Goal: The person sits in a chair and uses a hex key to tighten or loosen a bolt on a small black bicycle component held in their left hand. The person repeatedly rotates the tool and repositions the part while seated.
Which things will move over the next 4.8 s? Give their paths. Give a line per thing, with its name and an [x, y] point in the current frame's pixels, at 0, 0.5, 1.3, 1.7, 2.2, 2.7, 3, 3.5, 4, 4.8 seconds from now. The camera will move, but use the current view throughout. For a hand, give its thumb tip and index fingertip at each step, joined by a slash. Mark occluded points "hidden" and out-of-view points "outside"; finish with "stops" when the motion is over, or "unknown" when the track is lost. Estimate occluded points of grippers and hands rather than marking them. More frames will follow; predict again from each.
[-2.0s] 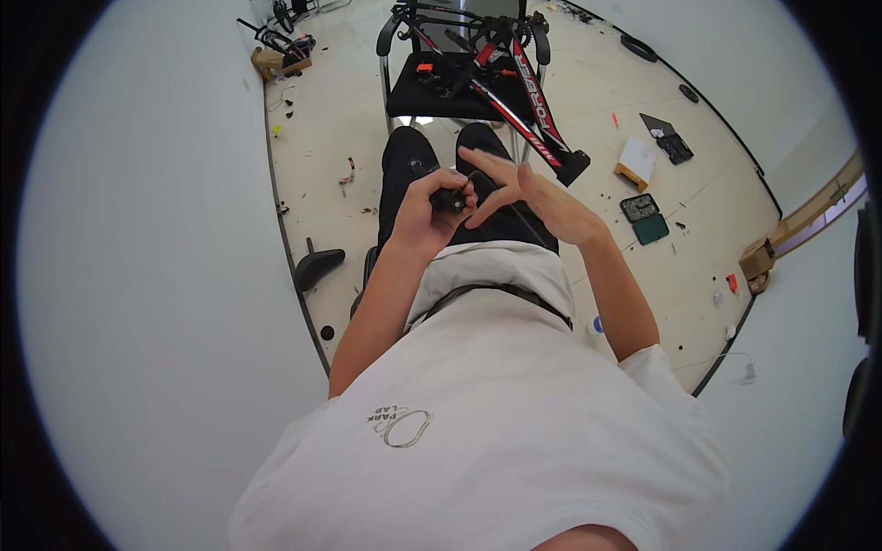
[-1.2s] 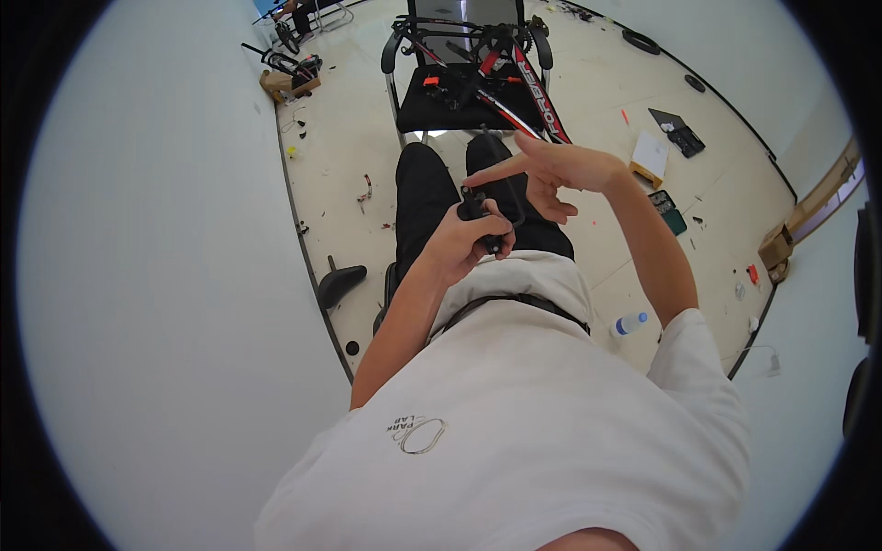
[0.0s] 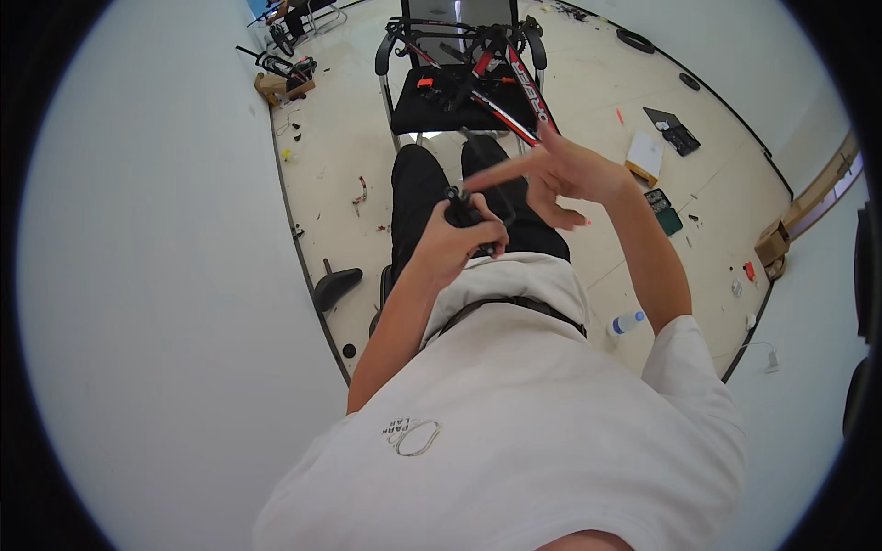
small black bicycle component: [467, 218] [448, 209] [435, 200] [436, 200] [446, 209] [465, 218] [459, 214] [457, 217] [445, 208] [443, 206]
black L-shaped hex key: [492, 178] [487, 193] [515, 237] [514, 239] [519, 229] [486, 181] [516, 231] [478, 186] [503, 243] [506, 215]
left hand: [497, 226]/[483, 224] [480, 218]/[468, 218] [477, 212]/[465, 209] [474, 212]/[462, 210] [479, 213]/[470, 215] [495, 229]/[484, 226] [492, 227]/[483, 226] [486, 225]/[475, 223] [472, 209]/[466, 210] [474, 210]/[466, 210]
right hand: [547, 121]/[483, 196] [562, 121]/[490, 199] [536, 220]/[500, 254] [550, 221]/[516, 269] [555, 252]/[498, 245] [539, 197]/[491, 193] [556, 274]/[493, 250] [525, 230]/[483, 205] [514, 219]/[493, 240] [534, 190]/[507, 214]

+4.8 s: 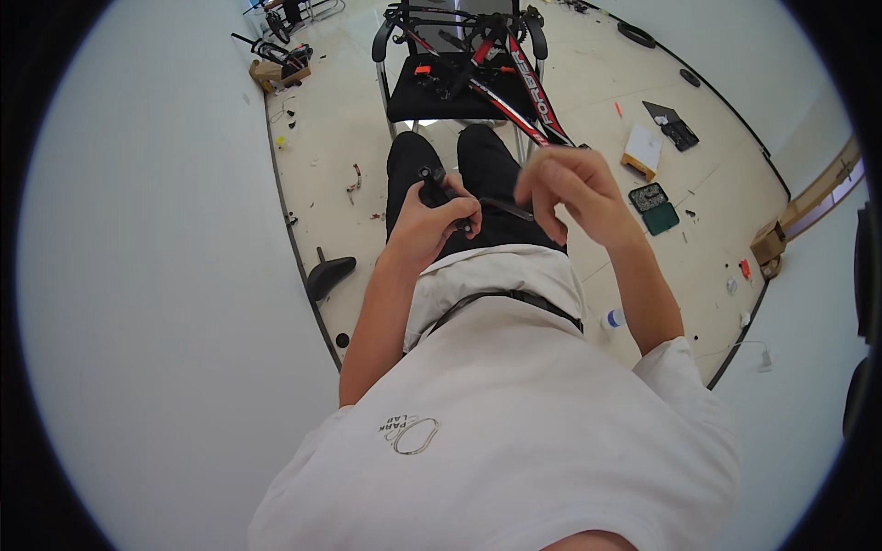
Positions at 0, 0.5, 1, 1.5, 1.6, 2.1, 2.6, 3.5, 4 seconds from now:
small black bicycle component: [440, 197] [435, 195] [424, 188] [449, 198] [474, 208] [437, 196] [459, 202] [456, 202] [473, 213]
black L-shaped hex key: [506, 208] [493, 204] [488, 209] [481, 190] [507, 210] [488, 199] [497, 195] [494, 194] [495, 171]
left hand: [472, 201]/[463, 201] [464, 200]/[456, 202] [456, 190]/[449, 190] [490, 208]/[478, 207] [507, 224]/[495, 220] [470, 198]/[462, 202] [498, 219]/[487, 216] [487, 208]/[477, 208] [505, 221]/[493, 221]
right hand: [536, 182]/[507, 207] [500, 214]/[480, 226] [525, 175]/[492, 217] [532, 159]/[509, 201] [526, 162]/[498, 211] [527, 173]/[502, 215] [536, 165]/[519, 221] [549, 119]/[487, 182] [537, 127]/[494, 177]

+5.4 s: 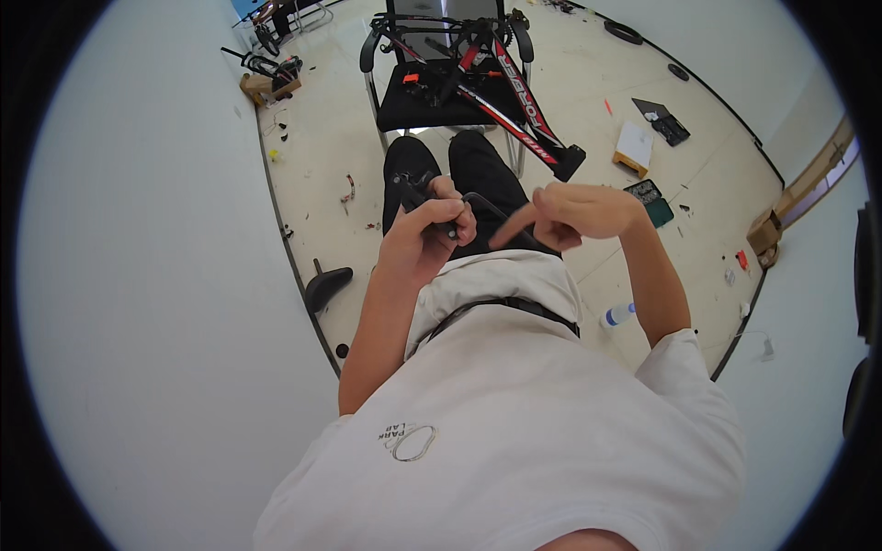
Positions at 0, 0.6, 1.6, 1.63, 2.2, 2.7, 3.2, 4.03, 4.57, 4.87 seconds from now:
small black bicycle component: [425, 204] [428, 202] [441, 211] [441, 210] [470, 222] [452, 216] [431, 205] [445, 213] [464, 221] [461, 223]
black L-shaped hex key: [502, 215] [494, 205] [517, 225] [521, 225] [472, 160] [486, 188] [508, 218] [507, 208] [483, 169] [476, 169]
left hand: [454, 203]/[445, 207] [458, 206]/[445, 207] [458, 196]/[446, 205] [458, 195]/[448, 204] [487, 212]/[477, 213] [473, 206]/[464, 211] [446, 193]/[436, 201] [457, 193]/[452, 200] [478, 204]/[475, 213] [478, 211]/[472, 215]
right hand: [528, 180]/[505, 241] [519, 172]/[512, 223] [538, 132]/[497, 233] [536, 141]/[507, 237] [513, 85]/[449, 162] [502, 153]/[494, 190] [545, 166]/[500, 241] [580, 190]/[508, 242] [505, 190]/[459, 179] [476, 138]/[456, 168]

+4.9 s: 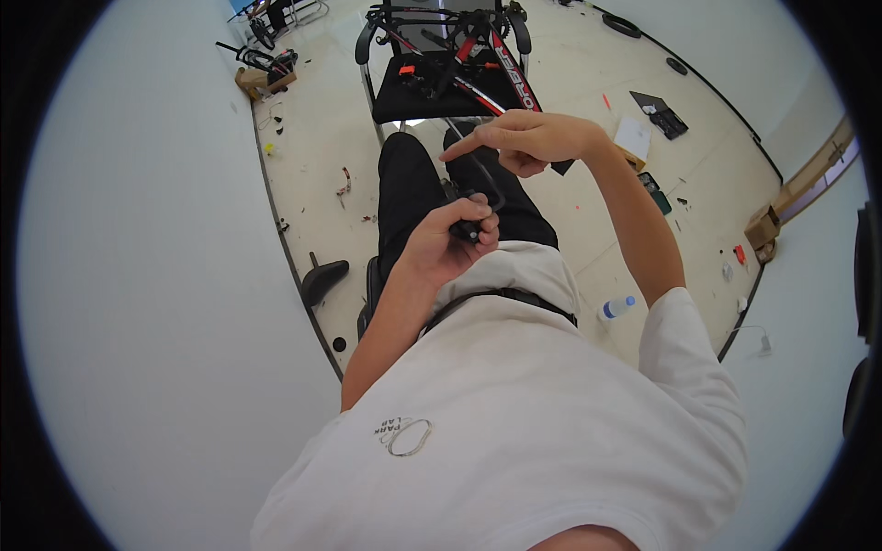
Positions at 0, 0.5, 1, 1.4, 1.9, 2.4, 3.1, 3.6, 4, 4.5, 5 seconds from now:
small black bicycle component: [462, 219] [452, 214] [447, 211] [415, 193] [436, 204] [461, 219] [435, 201] [441, 208] [454, 211] [461, 224] [451, 214]
black L-shaped hex key: [477, 164] [496, 202] [489, 198] [489, 209] [477, 217] [498, 195] [453, 156] [509, 249] [508, 234] [477, 176] [501, 222]
left hand: [478, 207]/[473, 210] [484, 215]/[470, 219] [479, 221]/[466, 222] [446, 195]/[435, 200] [471, 214]/[452, 209] [495, 234]/[481, 234] [472, 215]/[459, 212] [476, 225]/[463, 222] [490, 230]/[474, 223] [498, 242]/[482, 238] [491, 233]/[476, 231]
right hand: [478, 133]/[456, 162] [551, 184]/[473, 203] [588, 178]/[482, 206] [579, 194]/[496, 239] [570, 228]/[488, 226] [546, 165]/[462, 174] [530, 254]/[492, 252] [552, 256]/[493, 266] [570, 281]/[498, 269] [522, 210]/[468, 169] [520, 233]/[487, 211]

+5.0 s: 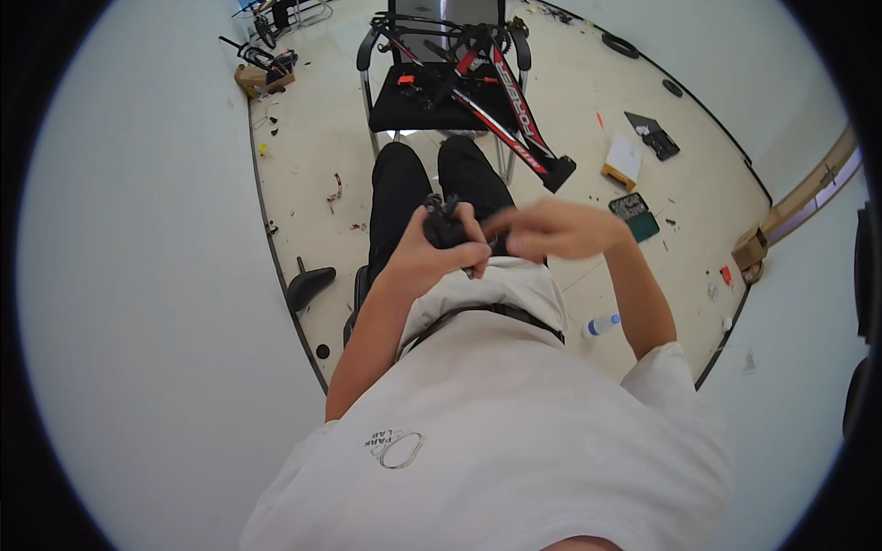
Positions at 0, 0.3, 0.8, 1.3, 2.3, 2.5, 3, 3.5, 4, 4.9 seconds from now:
small black bicycle component: [446, 231] [439, 225] [463, 248] [419, 214] [430, 213] [448, 220] [466, 237] [466, 234] [465, 229] [452, 227]
black L-shaped hex key: [496, 241] [491, 255] [475, 199] [484, 258] [502, 237] [478, 193] [489, 201] [490, 193] [505, 195] [474, 176]
left hand: [486, 251]/[471, 249] [476, 244]/[463, 239] [489, 246]/[485, 242] [461, 220]/[449, 219] [455, 211]/[444, 216] [468, 223]/[457, 224] [486, 238]/[477, 240] [493, 240]/[482, 239] [496, 239]/[482, 238] [483, 231]/[468, 233]
right hand: [514, 253]/[482, 229] [546, 289]/[479, 271] [489, 218]/[441, 214] [491, 296]/[462, 276] [556, 191]/[467, 247] [540, 155]/[468, 197] [550, 159]/[471, 200] [556, 150]/[460, 199] [569, 129]/[453, 200] [537, 121]/[435, 163]

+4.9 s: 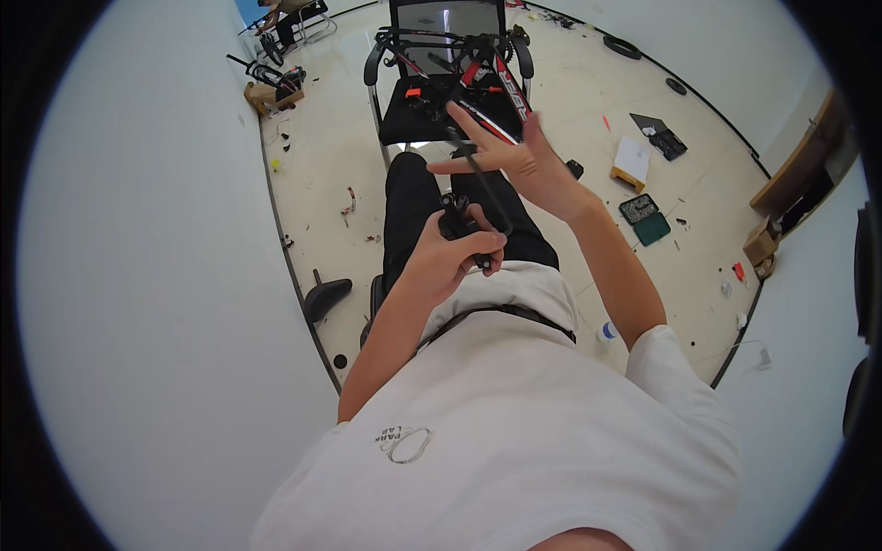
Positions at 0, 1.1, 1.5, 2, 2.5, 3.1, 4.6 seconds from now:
small black bicycle component: [463, 231] [442, 217] [459, 232] [454, 228] [459, 229] [471, 236] [435, 220]
black L-shaped hex key: [482, 182] [517, 232] [503, 210] [489, 197] [488, 198] [492, 188] [456, 187]
left hand: [493, 234]/[479, 237] [467, 210]/[461, 217] [485, 227]/[476, 233] [473, 212]/[466, 222] [484, 223]/[473, 225] [492, 231]/[488, 235] [462, 214]/[451, 218]
right hand: [538, 126]/[445, 171] [563, 174]/[481, 232] [567, 142]/[470, 219] [542, 130]/[455, 197] [505, 143]/[461, 186] [501, 111]/[442, 169] [470, 172]/[447, 159]

